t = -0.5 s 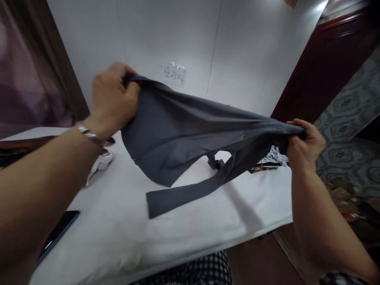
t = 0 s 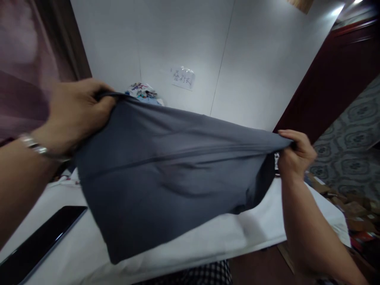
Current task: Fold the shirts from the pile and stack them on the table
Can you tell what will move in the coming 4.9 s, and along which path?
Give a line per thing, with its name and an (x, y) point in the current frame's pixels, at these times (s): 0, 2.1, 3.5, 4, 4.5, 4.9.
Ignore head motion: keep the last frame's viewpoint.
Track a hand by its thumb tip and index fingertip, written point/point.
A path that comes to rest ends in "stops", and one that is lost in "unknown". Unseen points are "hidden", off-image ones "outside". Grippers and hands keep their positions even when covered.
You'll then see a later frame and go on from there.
gray long-sleeved shirt: (181, 170) (193, 91) (171, 179) (160, 177) (161, 176) (164, 175)
right hand: (282, 141)/(278, 133) (260, 101)/(260, 99) (216, 179)/(213, 181) (203, 191)/(202, 192) unknown

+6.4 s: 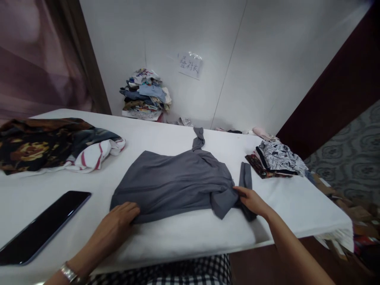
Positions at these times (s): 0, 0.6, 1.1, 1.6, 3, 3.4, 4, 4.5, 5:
gray long-sleeved shirt: (178, 186) (176, 187) (181, 181) (177, 181) (174, 179) (170, 180) (174, 169) (174, 168) (174, 173)
left hand: (123, 222)/(138, 219) (147, 161)/(144, 159) (148, 148)/(147, 148) (150, 150)/(146, 147) (134, 213)/(141, 205) (118, 209)/(127, 197) (136, 166)/(138, 168) (132, 174)/(130, 166) (122, 176)/(123, 173)
right hand: (242, 196)/(234, 188) (211, 159)/(213, 156) (217, 150)/(216, 150) (214, 155)/(213, 154) (261, 223)/(258, 218) (264, 224)/(262, 207) (224, 129)/(223, 120) (229, 178)/(229, 180) (232, 188)/(232, 187)

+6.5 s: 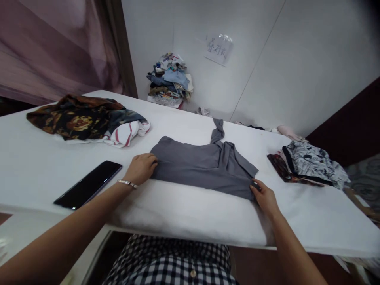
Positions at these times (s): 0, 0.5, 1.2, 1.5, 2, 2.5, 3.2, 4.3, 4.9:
left hand: (156, 162)/(158, 162) (166, 175)/(167, 162) (189, 173)/(191, 167) (208, 183)/(207, 180) (167, 132)/(167, 126) (155, 149)/(156, 148) (165, 152)/(165, 152) (156, 157)/(158, 158) (154, 167)/(153, 167)
right hand: (251, 185)/(251, 179) (251, 179)/(247, 175) (249, 153)/(245, 157) (216, 203)/(208, 199) (233, 170)/(232, 159) (248, 173)/(242, 166) (247, 167)/(241, 164) (250, 177)/(245, 173) (251, 179)/(245, 172)

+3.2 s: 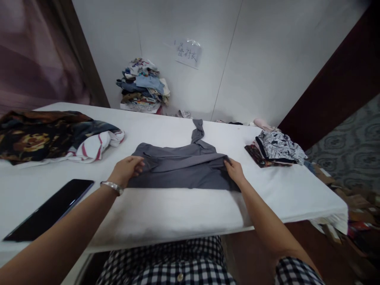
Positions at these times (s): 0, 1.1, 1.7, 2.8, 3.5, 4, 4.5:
gray long-sleeved shirt: (181, 168) (180, 169) (180, 169) (179, 168) (181, 171) (181, 179) (181, 178)
left hand: (142, 160)/(142, 160) (133, 167)/(136, 168) (132, 178)/(132, 178) (153, 178)/(153, 167) (154, 178)/(154, 169) stops
right hand: (225, 161)/(221, 160) (230, 170)/(224, 167) (231, 172)/(225, 166) (209, 183)/(210, 172) (208, 143)/(207, 145) (194, 130)/(197, 132) (196, 137)/(199, 140)

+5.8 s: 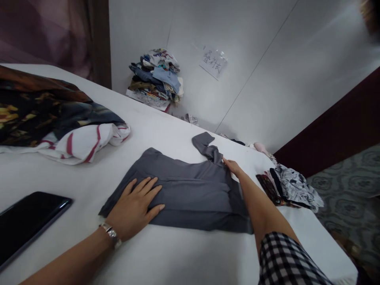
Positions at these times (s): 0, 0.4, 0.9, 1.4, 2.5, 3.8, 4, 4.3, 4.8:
gray long-sleeved shirt: (187, 195) (194, 194) (194, 193) (195, 195) (198, 194) (204, 195) (196, 192) (200, 195) (197, 194)
left hand: (164, 205)/(163, 187) (164, 203)/(163, 186) (167, 167)/(165, 161) (171, 147)/(168, 146) (195, 140)/(190, 142) (252, 152)/(247, 155) (255, 172)/(251, 174) (198, 159)/(199, 154) (167, 155)/(169, 157)
right hand: (224, 159)/(223, 165) (237, 182)/(236, 184) (241, 181)/(239, 185) (239, 184)/(237, 186) (239, 184)/(237, 185) (240, 188)/(243, 172) (239, 182)/(240, 168) (267, 169)/(266, 166) (307, 172)/(302, 163)

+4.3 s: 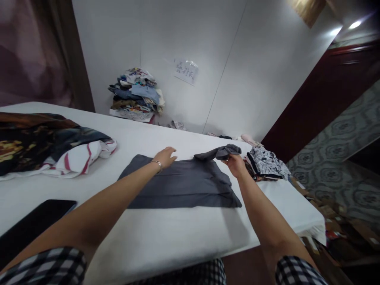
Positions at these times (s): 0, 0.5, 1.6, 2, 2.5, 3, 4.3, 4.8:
left hand: (176, 157)/(178, 152) (151, 159)/(154, 161) (145, 170)/(148, 170) (144, 182)/(148, 185) (160, 182)/(160, 181) (159, 167)/(171, 171) unknown
right hand: (229, 152)/(229, 150) (245, 147)/(244, 141) (268, 143)/(269, 135) (275, 167)/(273, 159) (263, 165)/(258, 155) (213, 163)/(210, 159) (219, 189)/(208, 181) (222, 176)/(219, 175)

